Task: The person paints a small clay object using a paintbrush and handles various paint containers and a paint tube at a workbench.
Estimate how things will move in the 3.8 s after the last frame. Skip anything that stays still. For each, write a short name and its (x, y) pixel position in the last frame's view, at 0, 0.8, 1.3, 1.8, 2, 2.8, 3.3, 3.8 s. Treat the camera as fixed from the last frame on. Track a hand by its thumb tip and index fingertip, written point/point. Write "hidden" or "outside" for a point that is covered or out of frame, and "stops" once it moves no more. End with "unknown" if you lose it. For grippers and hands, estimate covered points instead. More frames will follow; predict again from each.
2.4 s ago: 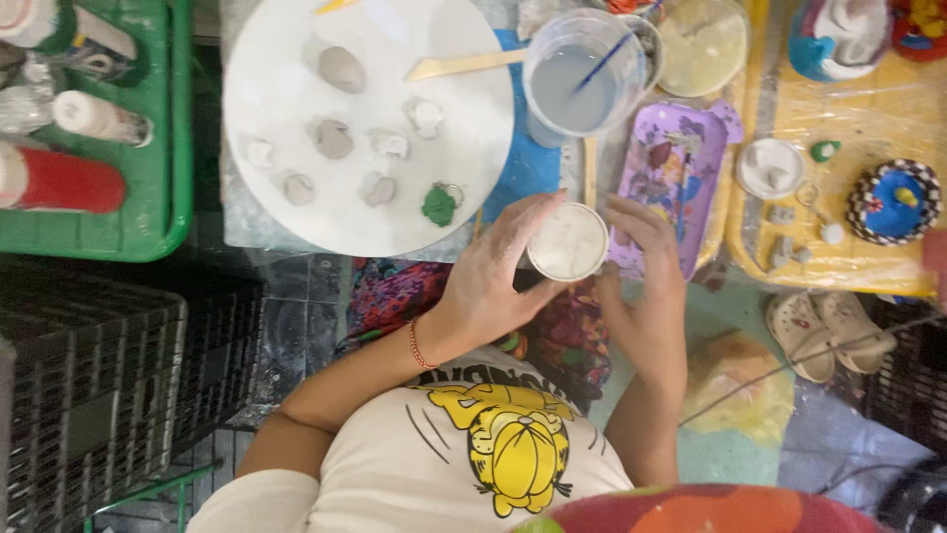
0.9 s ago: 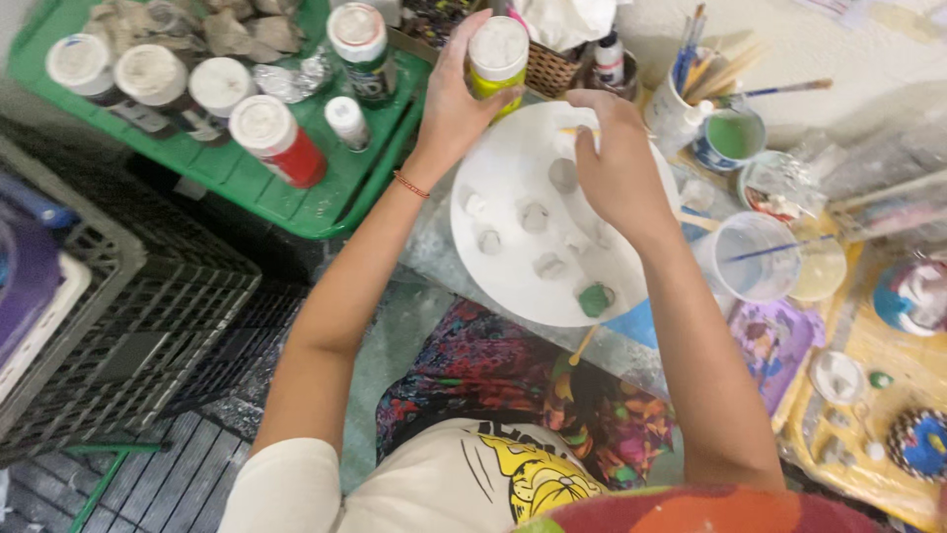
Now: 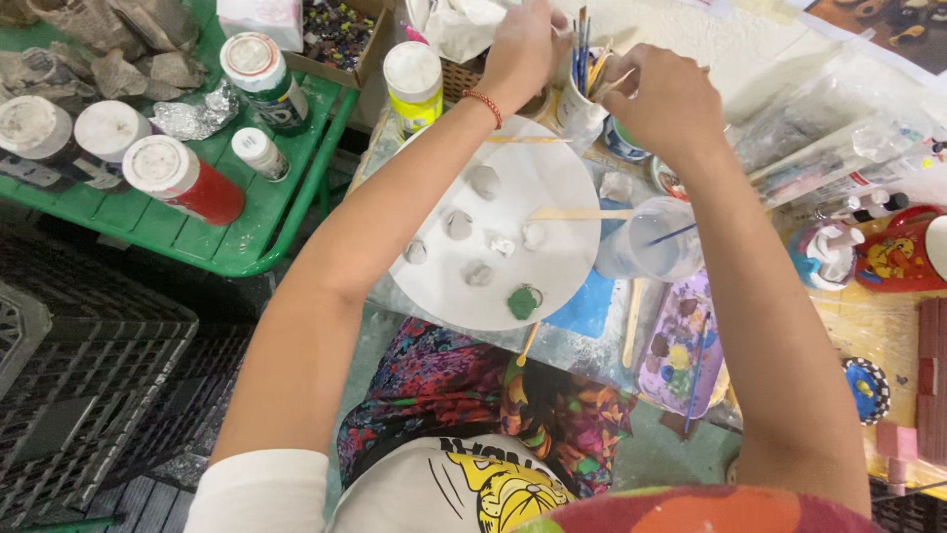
thin blue paintbrush: hidden (634, 63) (628, 52) (623, 43) (682, 52) (836, 305) (813, 304) (694, 275)
left hand: (571, 33)/(556, 18) (615, 28)/(610, 14) outside (603, 39)/(606, 18) (665, 33)/outside (682, 209)/(692, 194) (658, 239)/(649, 217) (633, 383)/(648, 346)
right hand: (610, 98)/(622, 84) (639, 95)/(628, 85) (610, 40)/(609, 35) (655, 4)/outside (704, 24)/(699, 30) (841, 331)/(808, 281) (811, 305)/(798, 293) (683, 272)/(688, 264)

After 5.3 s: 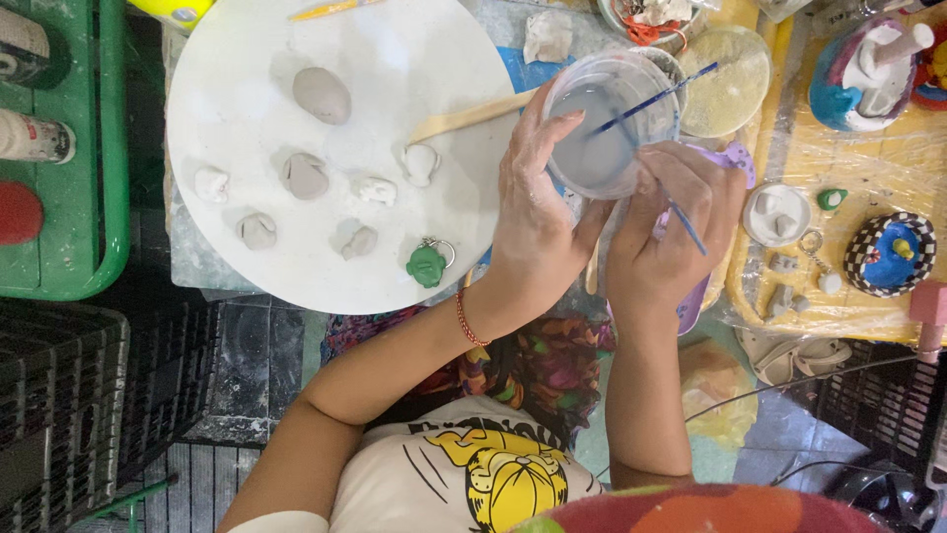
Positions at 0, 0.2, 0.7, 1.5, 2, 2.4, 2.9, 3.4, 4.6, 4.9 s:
thin blue paintbrush: (664, 190) (659, 171) (713, 191) (707, 181) (723, 218) (747, 361) (656, 414) (636, 419) (766, 392) (761, 393)
green clay keychain figure: (426, 265) (426, 265) (426, 265) (429, 269) (521, 349) (571, 325) (582, 315) (582, 319) (597, 326) (599, 328)
left hand: (618, 188)/(571, 118) (615, 187)/(571, 121) (518, 324)/(507, 294) (448, 291)/(415, 283) (527, 366)/(478, 350) (568, 341)/(541, 329) (573, 333)/(574, 318) (575, 329)/(570, 320) (582, 338)/(590, 305) (585, 337)/(591, 312)
right hand: (650, 162)/(652, 160) (643, 159)/(644, 156) (709, 186)/(702, 191) (746, 193)/(714, 204) (781, 238)/(745, 226) (770, 365)/(763, 340) (661, 414)/(658, 389) (646, 430)/(642, 395) (755, 381)/(757, 368) (742, 377)/(749, 364)

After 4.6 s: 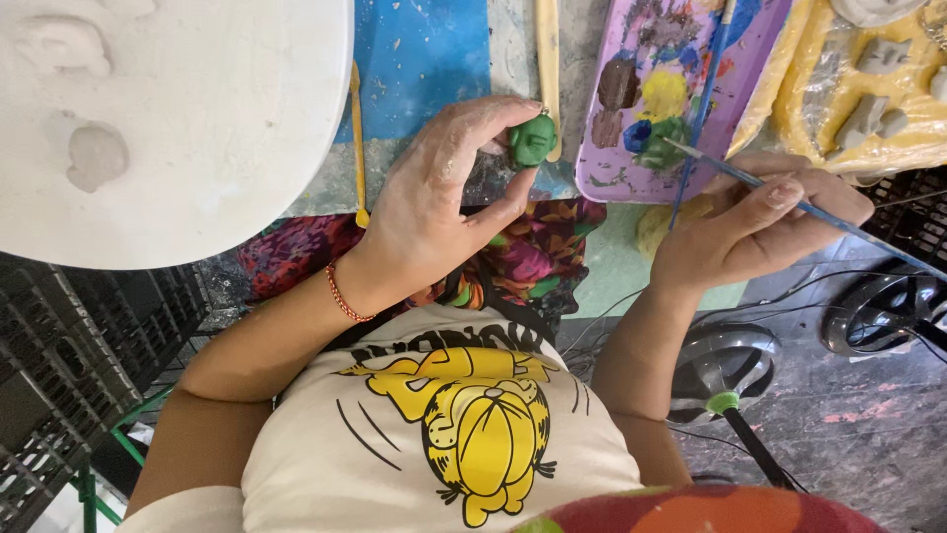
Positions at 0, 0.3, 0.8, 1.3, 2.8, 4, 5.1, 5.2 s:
thin blue paintbrush: (806, 207) (798, 210) (798, 211) (806, 205) (642, 272) stops
green clay keychain figure: (533, 139) (535, 142) (534, 143) (532, 149) (488, 171) stops
left hand: (530, 178)/(524, 114) (534, 174)/(526, 123) (538, 173)/(523, 123) (534, 181)/(518, 129) (487, 197)/(475, 142) (495, 201)/(479, 141) stops
right hand: (790, 194)/(793, 177) (770, 193)/(780, 174) (776, 192)/(787, 172) (809, 202)/(796, 182) (562, 199)/(564, 210) (559, 195)/(578, 196) (556, 188)/(554, 211) (555, 187)/(548, 217)

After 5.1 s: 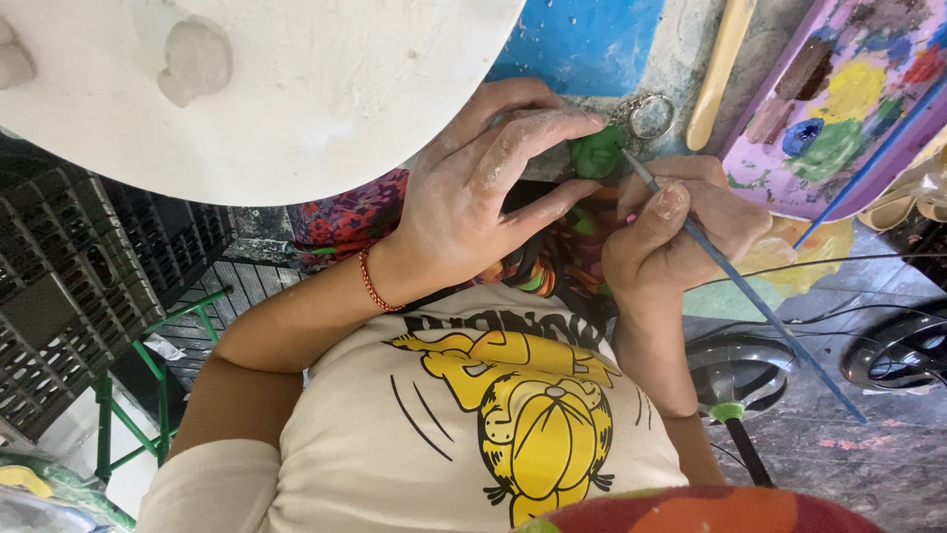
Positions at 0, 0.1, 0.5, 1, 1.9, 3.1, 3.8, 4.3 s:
right hand: (669, 183)/(646, 208) (668, 182)/(639, 214) (673, 184)/(652, 206) (673, 188)/(672, 195) (674, 182)/(659, 204) (679, 186)/(690, 186) (683, 183)/(677, 196) (678, 185)/(692, 188)

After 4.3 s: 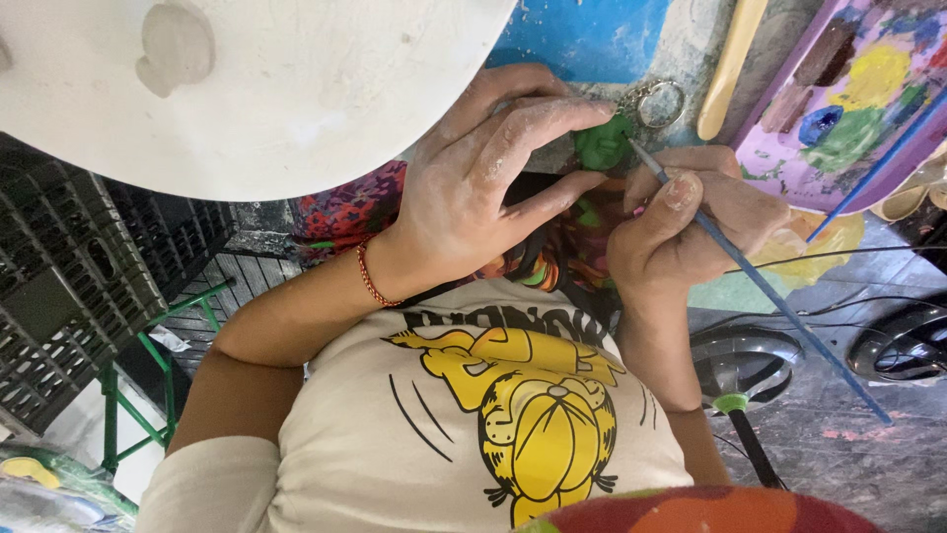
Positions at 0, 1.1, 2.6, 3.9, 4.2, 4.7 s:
thin blue paintbrush: (758, 280) (820, 331) (941, 277) (784, 249) (780, 247) (774, 245)
left hand: (591, 178)/(601, 107) (594, 179)/(596, 110) (587, 180)/(589, 101) (570, 190)/(574, 110) stops
right hand: (682, 179)/(696, 182) (818, 260)/(793, 242) (891, 177)/(867, 184) (659, 182)/(657, 174) (660, 181)/(663, 165) (658, 179)/(651, 176)

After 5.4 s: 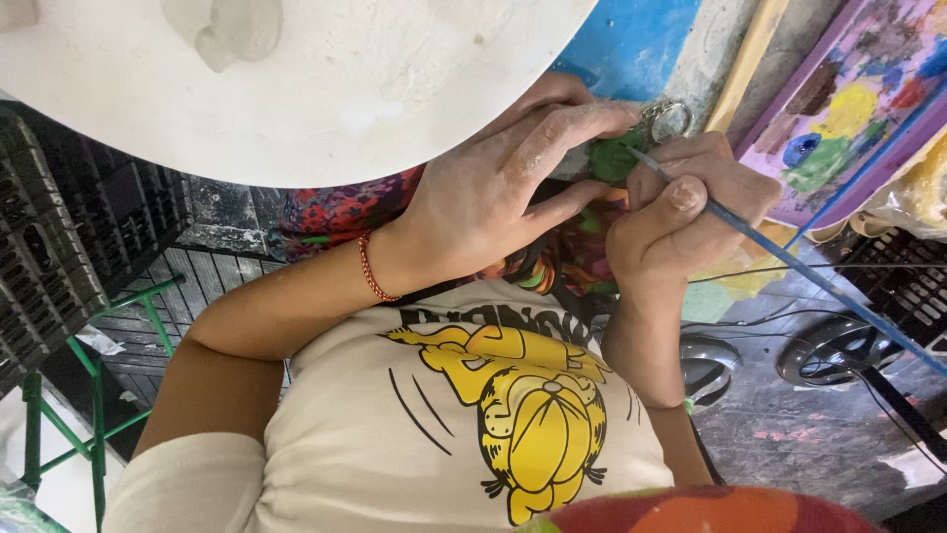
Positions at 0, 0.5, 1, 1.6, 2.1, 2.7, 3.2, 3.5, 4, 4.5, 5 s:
thin blue paintbrush: (787, 259) (788, 263) (794, 268) (797, 270) (796, 268) (797, 262) (807, 291) (809, 286) (803, 270) stops
right hand: (683, 182)/(660, 183) (682, 186)/(662, 182) (683, 188)/(660, 187) (685, 188)/(662, 191) (690, 186)/(660, 189) (696, 188)/(667, 189) (728, 212)/(704, 193) (729, 201)/(671, 212) (716, 190)/(669, 199) stops

